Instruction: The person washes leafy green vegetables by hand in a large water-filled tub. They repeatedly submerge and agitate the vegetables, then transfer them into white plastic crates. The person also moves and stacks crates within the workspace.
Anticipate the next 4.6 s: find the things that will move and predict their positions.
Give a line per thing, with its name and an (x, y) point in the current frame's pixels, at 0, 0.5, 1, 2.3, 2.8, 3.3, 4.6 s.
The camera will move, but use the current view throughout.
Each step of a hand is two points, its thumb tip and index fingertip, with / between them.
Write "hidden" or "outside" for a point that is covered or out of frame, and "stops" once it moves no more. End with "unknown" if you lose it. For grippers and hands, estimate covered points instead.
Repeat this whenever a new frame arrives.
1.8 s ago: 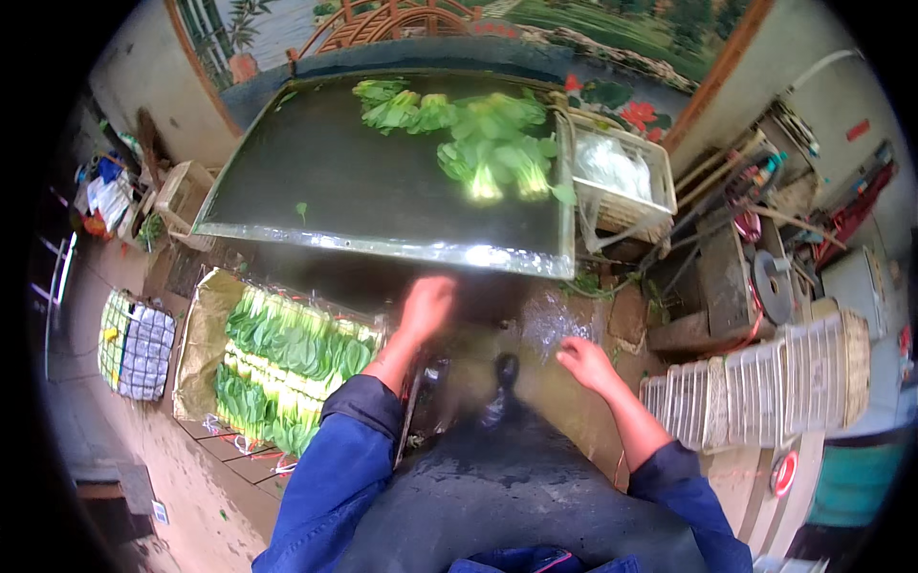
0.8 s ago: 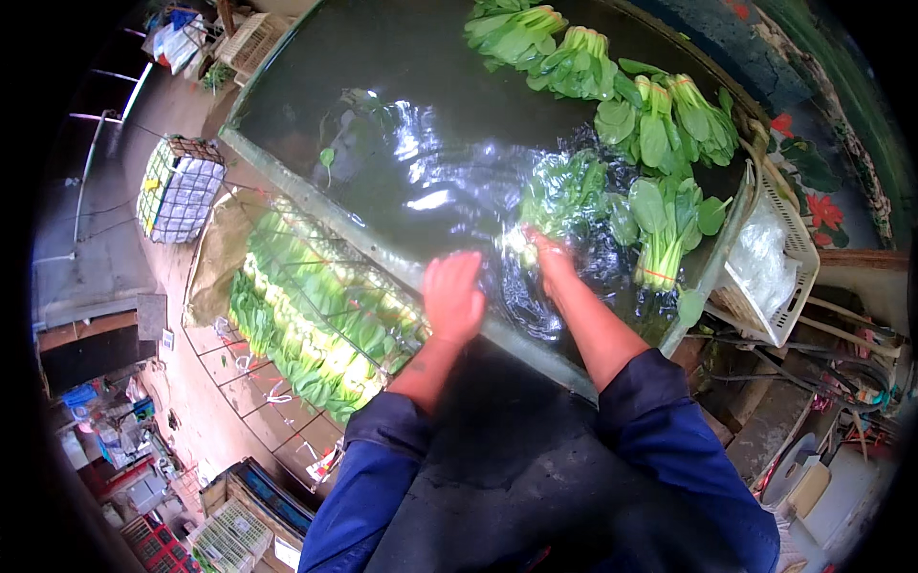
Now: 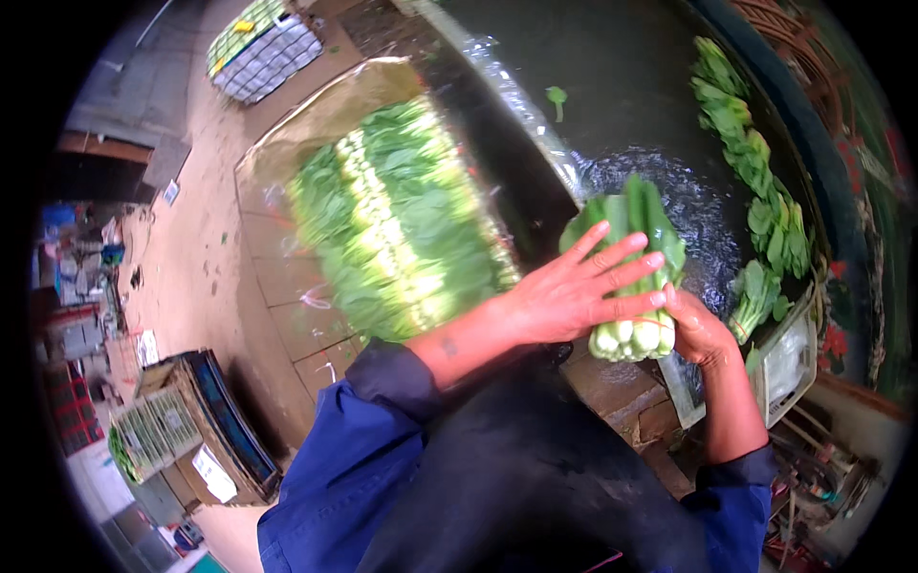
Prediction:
bok choy bundle: (628, 279) (415, 280) (473, 283) hidden hidden hidden hidden
bok choy bundle: (755, 298) (755, 298) (755, 298) (712, 299) (685, 306) (465, 284) (489, 305)
left hand: (596, 314)/(657, 294) (430, 270)/(443, 254) (513, 325)/(509, 287) (467, 277)/(461, 246) (645, 320)/(682, 295) (459, 278)/(466, 230) (509, 289)/(504, 262)
right hand: (664, 284)/(629, 281) (600, 260)/(621, 225) (613, 282)/(628, 239) (691, 299)/(685, 295) (698, 304)/(672, 305) (618, 258)/(637, 239) (626, 286)/(650, 272)

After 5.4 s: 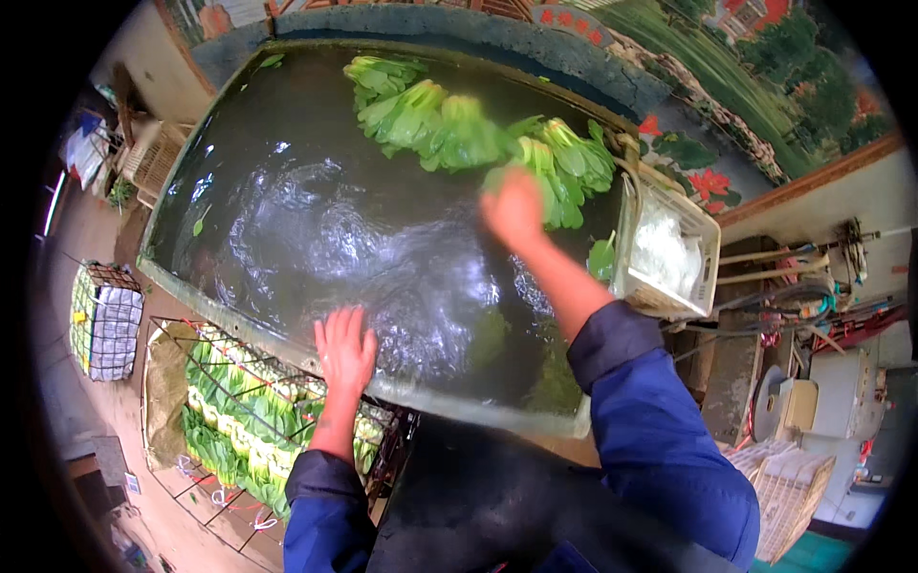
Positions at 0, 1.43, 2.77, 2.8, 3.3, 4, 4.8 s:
bok choy bundle: (542, 179) (438, 256) (285, 456) (294, 454) (322, 427) stops
left hand: (364, 332)/(356, 311) (364, 334)/(360, 318) (279, 454)/(267, 414) (288, 450)/(276, 413) (337, 409)/(307, 392) (341, 420)/(315, 399) (325, 411)/(323, 401)
right hand: (494, 194)/(510, 177) (441, 273)/(415, 259) (383, 383)/(374, 334) (391, 382)/(382, 336) (403, 375)/(395, 337) (360, 427)/(351, 415) (351, 417)/(354, 399)

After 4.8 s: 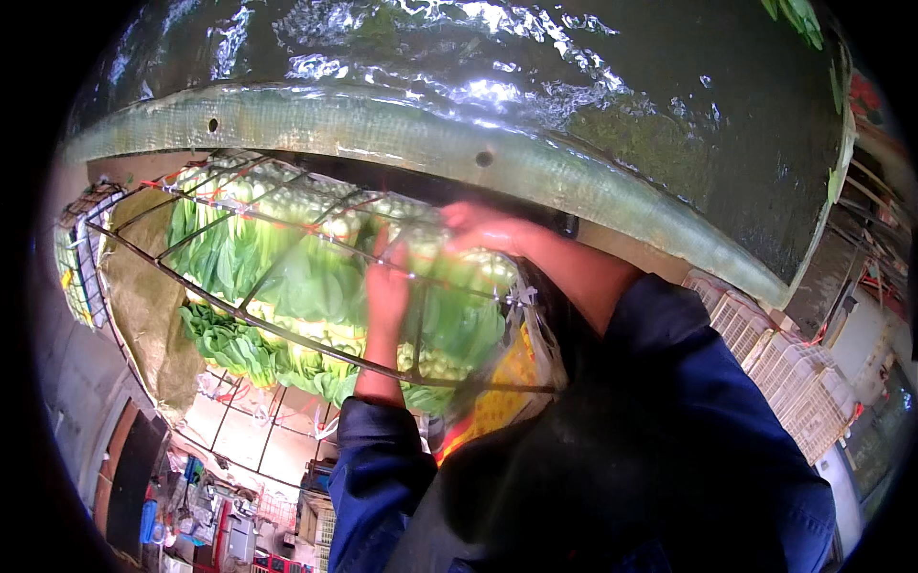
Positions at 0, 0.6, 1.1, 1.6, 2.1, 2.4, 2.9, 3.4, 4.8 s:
bok choy bundle: hidden hidden hidden outside outside outside (612, 24) (262, 568) (387, 265)
left hand: (403, 246)/(392, 227) (423, 244)/(413, 234) (410, 232)/(403, 225) (381, 331)/(357, 319) (404, 326)/(382, 315) (412, 334)/(385, 323) (379, 346)/(352, 331) outside/(126, 453) (411, 263)/(362, 242)
right hand: (447, 248)/(441, 216) (461, 262)/(466, 217) (748, 43)/(721, 16) unknown

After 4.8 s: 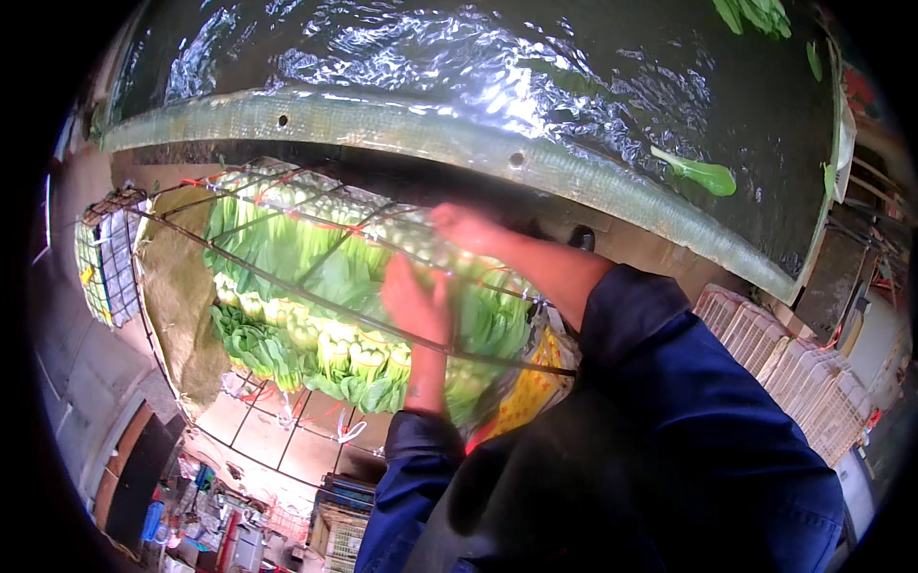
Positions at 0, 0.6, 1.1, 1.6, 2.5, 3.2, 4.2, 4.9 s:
bok choy bundle: (755, 14) (755, 14) (755, 14) outside (713, 1) (645, 32) (414, 375) (446, 400)
left hand: (442, 271)/(397, 251) (431, 251)/(394, 232) (413, 304)/(385, 282) (398, 445)/(360, 445) (436, 452)/(400, 453) (458, 476)/(423, 479) (405, 475)/(371, 487) (404, 486)/(372, 487)
right hand: (433, 225)/(427, 219) (443, 236)/(447, 217) (686, 126)/(662, 76) outside (723, 20)/outside (640, 71)/(592, 19) (477, 569)/(244, 329) (467, 432)/(433, 412)

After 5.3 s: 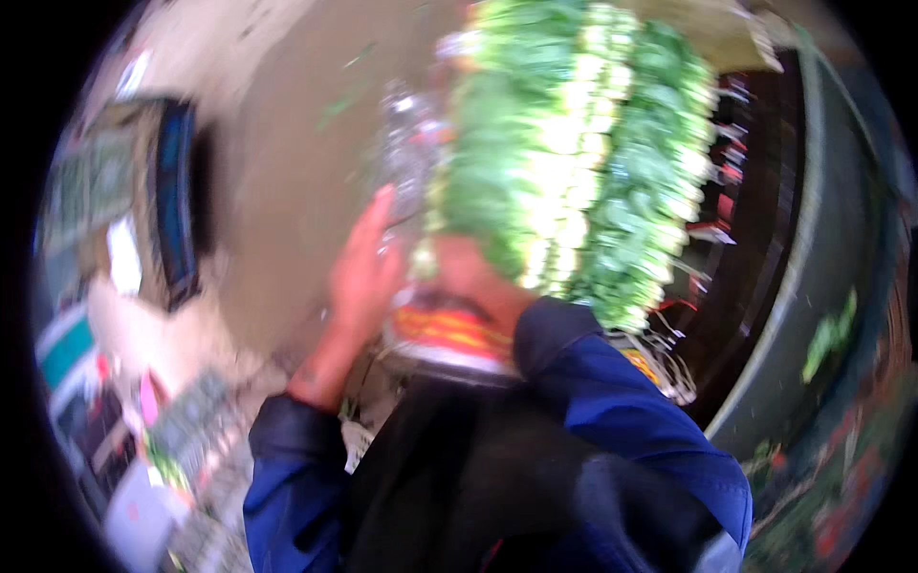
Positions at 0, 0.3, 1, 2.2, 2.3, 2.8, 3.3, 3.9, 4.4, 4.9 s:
bok choy bundle: (831, 334) (831, 334) (812, 323) (793, 287) (801, 275) (761, 220) (473, 233) (468, 246) hidden hidden
left hand: (388, 247)/(381, 193) (366, 241)/(354, 187) (316, 246)/(303, 179) (331, 253)/(316, 196) (336, 252)/(319, 194) (388, 249)/(360, 189) (400, 256)/(375, 200) (379, 253)/(353, 200) (761, 301)/(780, 291) (764, 308)/(773, 299)
right hand: (424, 288)/(430, 249) (567, 257)/(572, 196) (794, 335)/(810, 332) (776, 294)/(784, 265) (790, 292)/(806, 264) (771, 259)/(746, 178) (460, 238)/(450, 203) (436, 256)/(440, 233) (825, 272)/(837, 254) (832, 295)/(854, 303)

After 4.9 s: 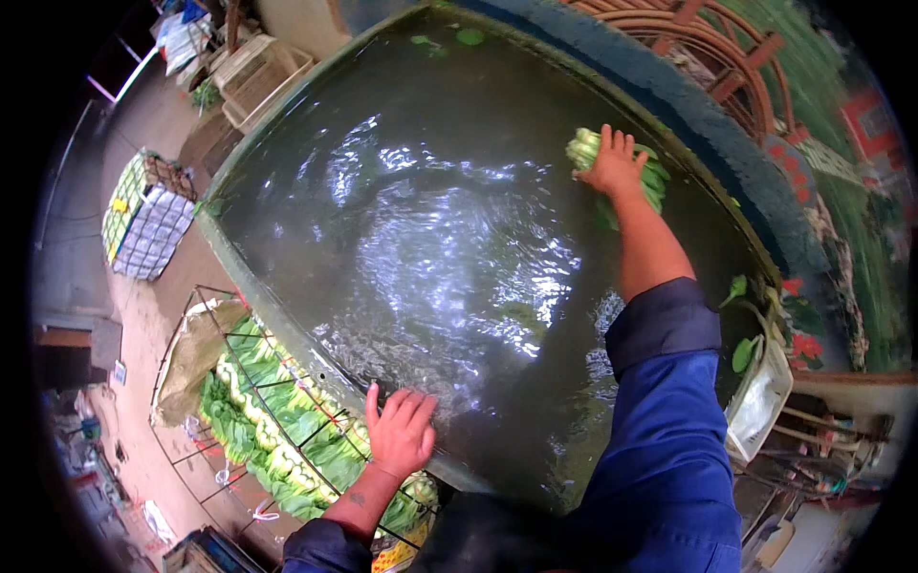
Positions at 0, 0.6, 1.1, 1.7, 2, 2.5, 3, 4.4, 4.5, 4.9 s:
bok choy bundle: (617, 165) (569, 228) (532, 298) (421, 392) (294, 497) (277, 540) (300, 520) (287, 535) stops
left hand: (428, 427)/(432, 402) (428, 422)/(432, 400) (432, 409)/(438, 391) (294, 544)/(278, 526) (258, 568)/(241, 557) (286, 563)/(269, 552) (293, 568)/(276, 556) (287, 565)/(275, 555) stops
right hand: (581, 174)/(610, 127) (553, 236)/(532, 202) (536, 310)/(504, 279) (454, 386)/(442, 332) (332, 483)/(308, 403) (295, 524)/(279, 500) (323, 517)/(303, 503) (293, 452)/(290, 449) (293, 451)/(290, 448) (258, 456)/(255, 451)

